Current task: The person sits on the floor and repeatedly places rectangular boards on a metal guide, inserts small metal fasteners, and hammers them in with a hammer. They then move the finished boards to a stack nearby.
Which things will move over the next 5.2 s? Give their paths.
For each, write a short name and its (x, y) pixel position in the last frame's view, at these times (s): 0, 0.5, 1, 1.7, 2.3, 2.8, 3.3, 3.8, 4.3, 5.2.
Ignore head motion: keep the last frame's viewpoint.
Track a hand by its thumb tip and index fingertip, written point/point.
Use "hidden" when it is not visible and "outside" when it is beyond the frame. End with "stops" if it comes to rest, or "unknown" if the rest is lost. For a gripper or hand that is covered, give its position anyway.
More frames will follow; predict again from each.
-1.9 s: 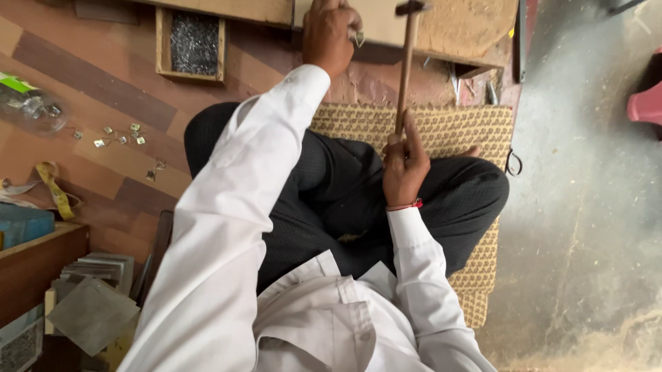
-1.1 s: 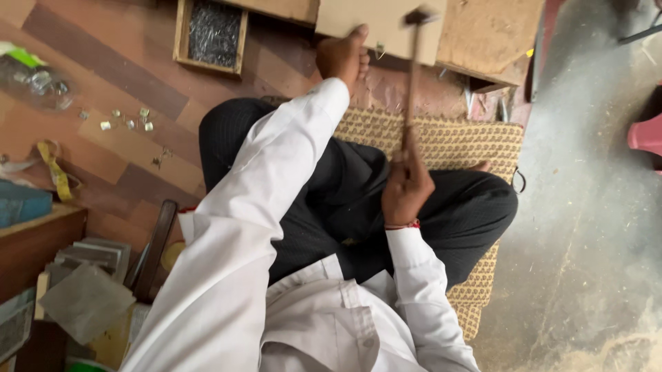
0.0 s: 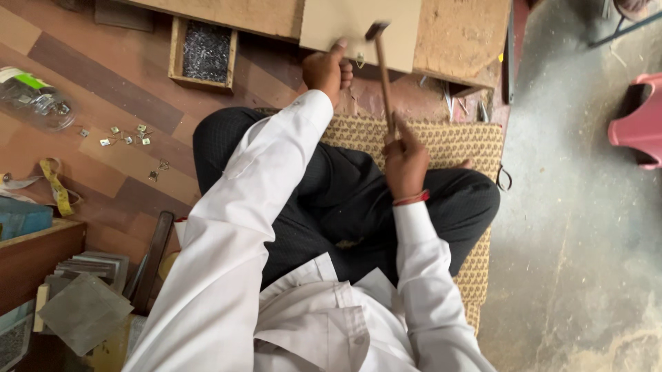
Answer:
wooden-handled hammer: (385, 85) (446, 105) (431, 100) (387, 86) (377, 95) (385, 88) (383, 90) (381, 94) (392, 92) (395, 99)
tan rectangular board: (360, 27) outside (351, 15) (355, 27) (362, 26) (363, 28) (364, 26) (367, 33) (366, 26) (365, 21)
left hand: (343, 39)/(343, 59) outside (351, 59)/(343, 55) (338, 37)/(329, 47) (343, 34)/(295, 34) (344, 33)/(298, 31) (343, 33)/(298, 31) (343, 30)/(282, 25) (339, 29)/(299, 28) (341, 34)/(298, 30)
right hand: (391, 137)/(397, 116) (429, 130)/(437, 114) (415, 132)/(424, 114) (389, 145)/(397, 123) (385, 143)/(391, 118) (391, 143)/(399, 119) (391, 143)/(394, 119) (393, 145)/(396, 118) (395, 145)/(398, 115) (393, 141)/(402, 119)

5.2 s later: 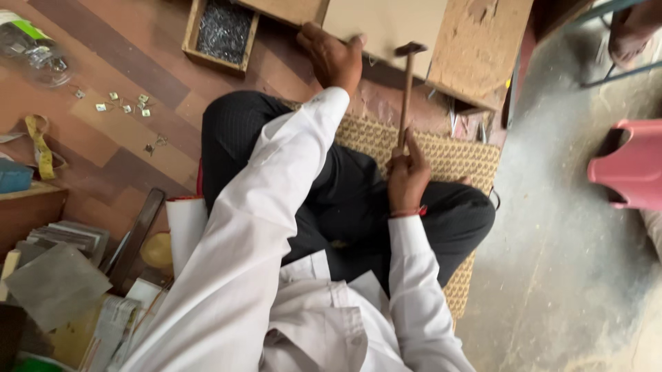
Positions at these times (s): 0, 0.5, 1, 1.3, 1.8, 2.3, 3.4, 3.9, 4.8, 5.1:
wooden-handled hammer: (404, 109) (418, 126) (401, 148) (401, 148) (401, 148) (412, 123) (458, 90) (462, 86) stops
tan rectangular board: (385, 28) (397, 14) (441, 46) (441, 74) outside hidden hidden hidden hidden hidden
tan rectangular board: hidden hidden outside outside outside outside outside (405, 14) (439, 0) outside
small metal hanger clip: (371, 61) (390, 64) hidden hidden hidden hidden hidden hidden hidden hidden
left hand: (360, 37)/(318, 26) (367, 32)/(341, 19) (350, 31)/(356, 14) outside/(343, 29) (325, 1)/(328, 10) outside outside (330, 53)/(351, 33) outside outside
right hand: (397, 149)/(408, 128) (404, 144)/(407, 133) (480, 146)/(458, 115) (471, 118)/(463, 112) outside (378, 156)/(407, 140) (442, 102)/(449, 97) (434, 105)/(439, 95) (461, 96)/(467, 70) (463, 93)/(454, 73)

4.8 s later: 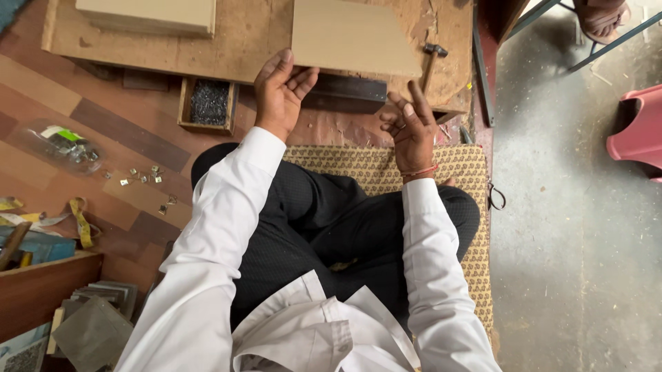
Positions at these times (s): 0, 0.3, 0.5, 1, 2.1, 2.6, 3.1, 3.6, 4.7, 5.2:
tan rectangular board: (352, 37) (353, 20) (358, 23) (339, 46) (330, 62) stops
small metal hanger clip: hidden hidden hidden hidden hidden hidden (148, 136) (320, 136) (337, 90) (339, 90)
left hand: (284, 52)/(294, 50) (286, 26)/(286, 9) (288, 28)/(287, 16) (289, 74)/(283, 66) (308, 109)/(296, 90) (148, 170)/(146, 166) (158, 137)/(136, 125) (319, 130)/(318, 130) (213, 109)/(214, 108) (241, 74)/(244, 70)
right hand: (409, 107)/(412, 84) (413, 104)/(405, 90) (415, 104)/(406, 91) (379, 109)/(392, 88) (372, 113)/(377, 101) (340, 150)/(340, 139) (329, 149)/(332, 138) (328, 135)/(325, 136) (340, 90)/(338, 95) (340, 89)/(339, 95)

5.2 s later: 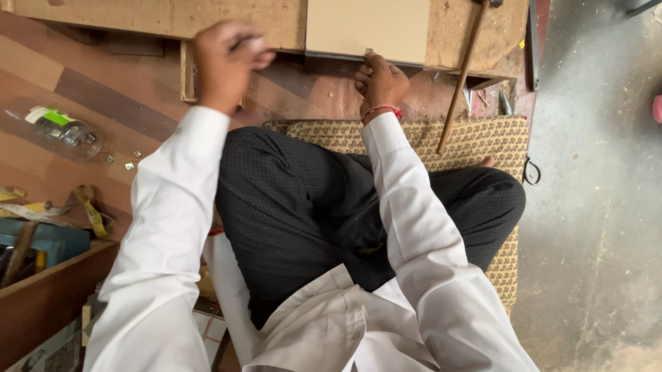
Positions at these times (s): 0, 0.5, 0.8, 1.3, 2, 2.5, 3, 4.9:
wooden-handled hammer: (463, 72) (463, 72) (463, 72) (463, 72) (463, 72) (463, 72) (463, 72) (403, 83)
left hand: (256, 39)/(260, 33) (364, 43)/(364, 44) (359, 46)/(365, 49) (362, 43)/(365, 47) (362, 34)/(365, 34) (362, 44)/(364, 48) (366, 43)/(367, 44) (361, 39)/(365, 42)
right hand: (371, 52)/(369, 60) (372, 52)/(370, 62) (376, 56)/(368, 59) (374, 52)/(370, 60) (374, 53)/(371, 60) (375, 53)/(370, 58) (375, 52)/(369, 58) (404, 155)/(415, 130)

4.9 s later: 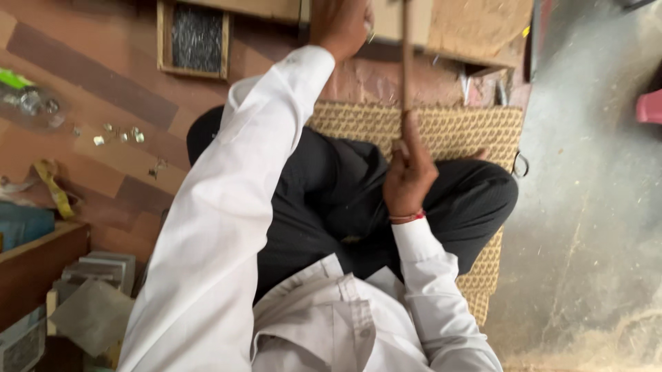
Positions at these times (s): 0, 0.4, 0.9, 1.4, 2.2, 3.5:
wooden-handled hammer: (407, 62) (412, 60) (399, 76) (430, 101) stops
left hand: (360, 12)/(364, 15) (362, 20)/(364, 25) (351, 21)/(363, 21) (202, 42)/(202, 37) (199, 38)/(202, 39) (361, 23)/(362, 24)
right hand: (400, 141)/(414, 115) (401, 140)/(418, 115) (393, 139)/(409, 112) (418, 126)/(426, 104) (411, 126)/(421, 104) (410, 128)/(413, 111)

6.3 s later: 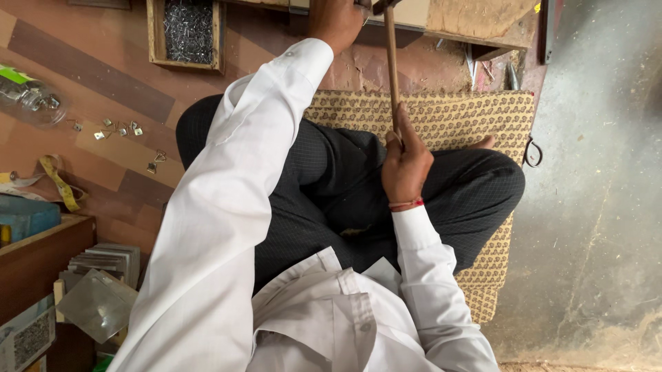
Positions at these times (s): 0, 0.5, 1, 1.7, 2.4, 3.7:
wooden-handled hammer: (393, 67) (413, 55) (384, 67) (395, 70) (403, 53) (431, 89)
tan rectangular board: (378, 10) (378, 10) (378, 10) (359, 7) (360, 8) outside
right hand: (393, 135)/(404, 105) (405, 134)/(421, 106) (388, 134)/(397, 106) (389, 142)/(401, 114) (397, 133)/(405, 111) (414, 122)/(429, 100)

